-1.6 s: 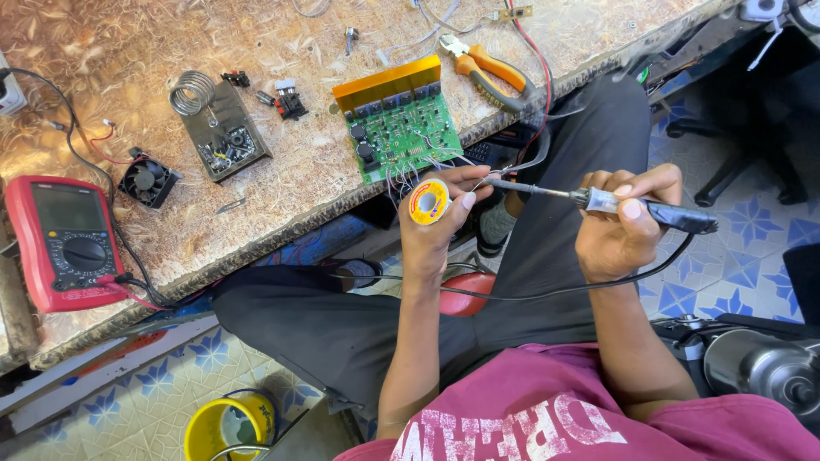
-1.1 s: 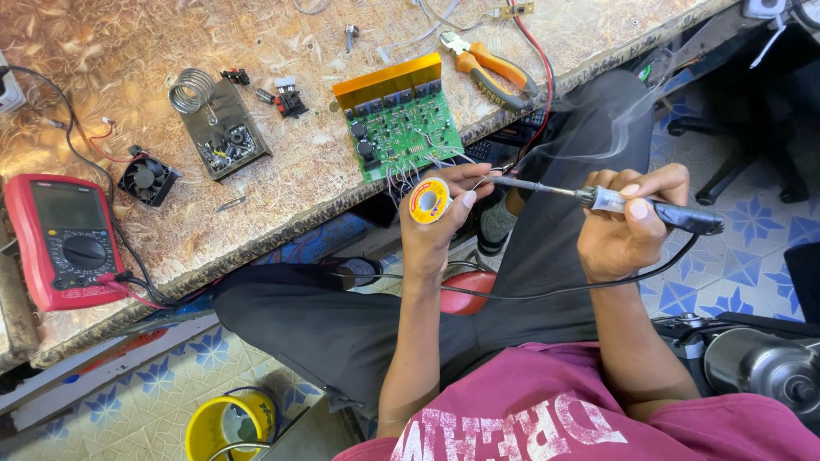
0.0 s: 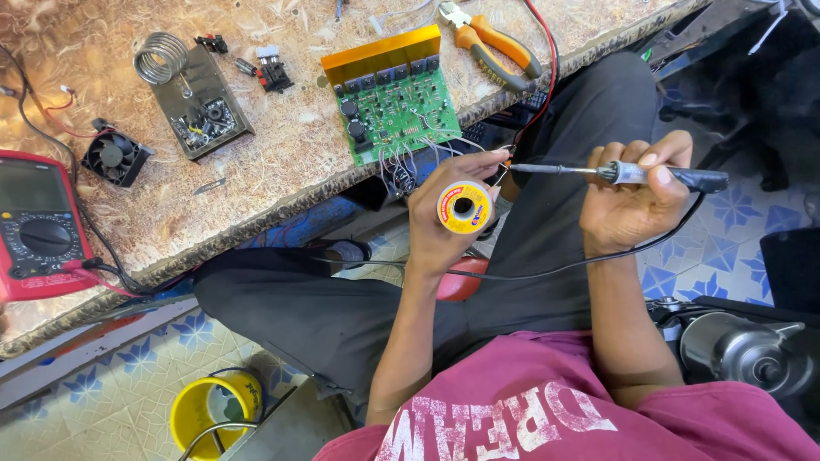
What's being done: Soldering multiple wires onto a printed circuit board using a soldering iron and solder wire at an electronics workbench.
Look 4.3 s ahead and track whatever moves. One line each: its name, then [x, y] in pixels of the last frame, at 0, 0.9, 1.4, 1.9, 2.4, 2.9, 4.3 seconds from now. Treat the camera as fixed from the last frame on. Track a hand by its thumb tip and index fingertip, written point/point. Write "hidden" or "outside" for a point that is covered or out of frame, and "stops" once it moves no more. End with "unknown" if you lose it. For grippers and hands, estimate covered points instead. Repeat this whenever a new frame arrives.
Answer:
soldering iron: [625, 173] [625, 173] [618, 173] [621, 173] [642, 160] [671, 64] [640, 80]
solder wire spool with yellow label: [464, 207] [463, 206] [461, 207] [461, 207] [460, 206] [462, 206] [297, 182]
white lead wire: [464, 142] [464, 140] [463, 140] [464, 141] [464, 141] [471, 142] [475, 158]
left hand: [502, 189]/[501, 175] [501, 188]/[500, 168] [499, 188]/[496, 180] [498, 188]/[498, 178] [498, 187]/[497, 175] [501, 186]/[502, 163] [319, 151]/[317, 157]
right hand: [651, 167]/[646, 168] [649, 166]/[644, 167] [643, 168]/[636, 167] [645, 167]/[638, 167] [669, 154]/[659, 156] [697, 60]/[693, 68] [669, 92]/[667, 77]

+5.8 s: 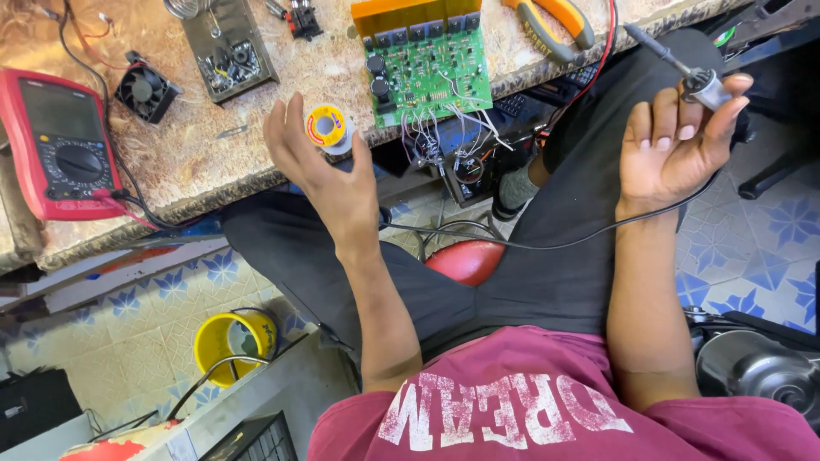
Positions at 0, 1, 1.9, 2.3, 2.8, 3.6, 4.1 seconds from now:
soldering iron: [705, 87] [682, 88] [678, 91] stops
solder wire spool with yellow label: [328, 131] [320, 131] [320, 131] [320, 131] [320, 131] [316, 127] [387, 135]
left hand: [350, 133]/[300, 97] [427, 118]/[436, 90] [445, 107]/[460, 101] [453, 115]/[467, 124] [439, 125]/[441, 98] [341, 126]/[299, 109] [407, 127]/[414, 131]
right hand: [737, 106]/[738, 87] [715, 103]/[706, 92] [711, 105]/[704, 93] [708, 105]/[705, 88] [706, 106]/[700, 93] stops

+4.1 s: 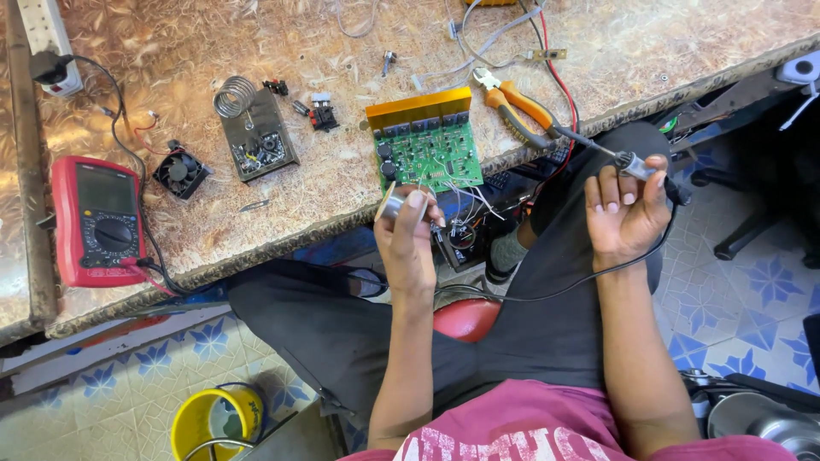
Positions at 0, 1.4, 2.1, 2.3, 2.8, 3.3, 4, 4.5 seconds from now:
soldering iron: [633, 165] [634, 167] [605, 181] [559, 183] [561, 184] [573, 189] [595, 188] [589, 188]
solder wire spool with yellow label: [402, 205] [436, 220] [474, 215] [492, 214] [490, 212] [499, 217] [503, 223] [507, 223]
white lead wire: [486, 204] [478, 199] [492, 189] [488, 186] [487, 183] [492, 184] [498, 190] [497, 191]
left hand: [420, 198]/[425, 201] [462, 216]/[465, 219] [507, 214]/[527, 198] [520, 214]/[528, 201] [519, 214]/[529, 203] [533, 222]/[543, 199] [538, 226]/[548, 199] [538, 228]/[548, 199]
right hand: [661, 176]/[652, 168] [662, 177]/[654, 164] [596, 202]/[611, 186] [526, 222]/[552, 199] [523, 214]/[544, 197] [537, 206]/[557, 201] [547, 210]/[579, 196] [552, 213]/[575, 198]

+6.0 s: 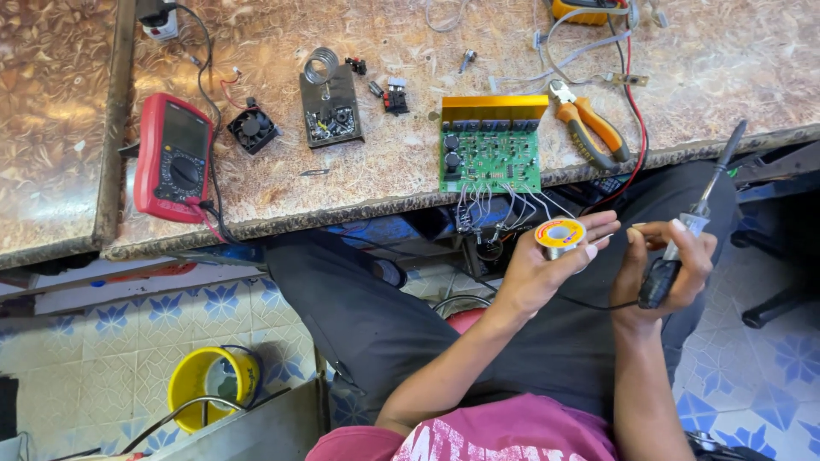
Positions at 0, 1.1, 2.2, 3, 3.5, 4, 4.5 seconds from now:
soldering iron: [691, 227] [638, 234] [748, 274] [724, 270] [713, 267] [708, 261] [705, 260]
solder wire spool with yellow label: [560, 238] [555, 233] [538, 224] [527, 223] [522, 220] stops
white lead wire: [559, 206] [568, 201] [570, 195] [566, 197] [568, 193] stops
left hand: [596, 249]/[610, 218] [605, 250]/[600, 247] [579, 232]/[569, 238] [567, 226]/[557, 231] [563, 223]/[553, 228] [568, 217]/[566, 222] [564, 217]/[561, 223]
right hand: [640, 233]/[671, 231] [599, 245]/[614, 239] [794, 290]/[773, 288] [768, 278]/[758, 272] [736, 282]/[745, 270] [735, 274]/[734, 264] [733, 272]/[729, 263]

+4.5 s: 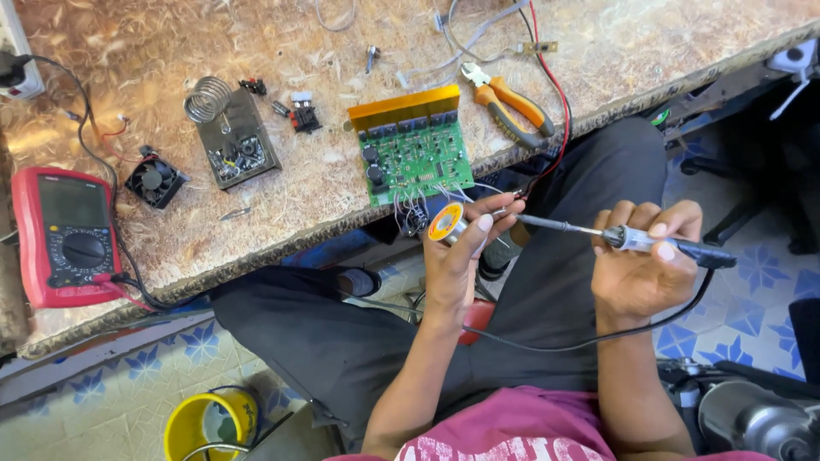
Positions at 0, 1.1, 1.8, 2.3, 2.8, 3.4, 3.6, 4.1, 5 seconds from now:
soldering iron: [632, 238] [632, 247] [623, 251] stops
right hand: [659, 248]/[656, 236] [656, 254]/[660, 244] [642, 261]/[651, 250] stops

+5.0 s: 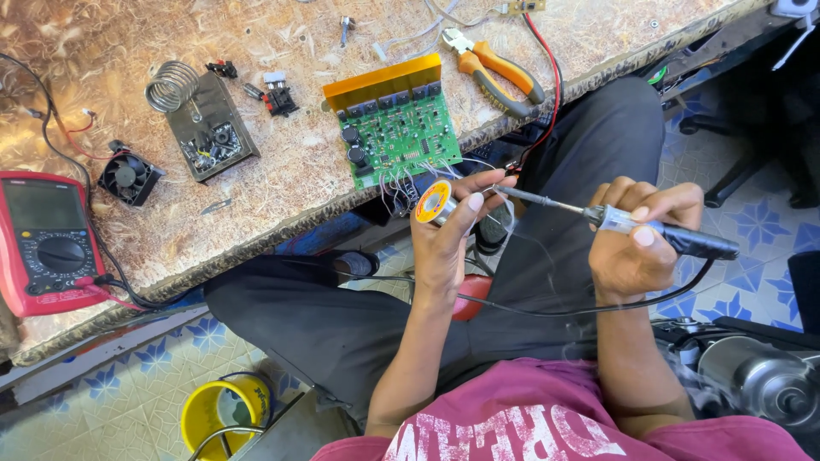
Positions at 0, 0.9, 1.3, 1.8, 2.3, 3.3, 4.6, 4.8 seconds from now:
soldering iron: [615, 219] [617, 221] [615, 220] [614, 221] [631, 220] outside [532, 77] [532, 79]
solder wire spool with yellow label: [437, 204] [436, 205] [437, 205] [439, 206] [438, 204] [287, 246] [277, 191] [275, 188]
white lead wire: [479, 161] [479, 162] [479, 162] [480, 163] [482, 162] [474, 192] stops
left hand: [479, 197]/[477, 204] [480, 198]/[480, 204] [480, 198]/[479, 204] [481, 198]/[481, 206] [482, 199]/[480, 204] [299, 212]/[304, 194] [301, 166]/[266, 170] [297, 165]/[261, 165]
right hand: [636, 230]/[644, 215] [643, 231]/[648, 217] [637, 231]/[643, 217] [635, 229]/[642, 217] [654, 226]/[659, 214] outside [521, 103]/[528, 92] [522, 105]/[527, 94]

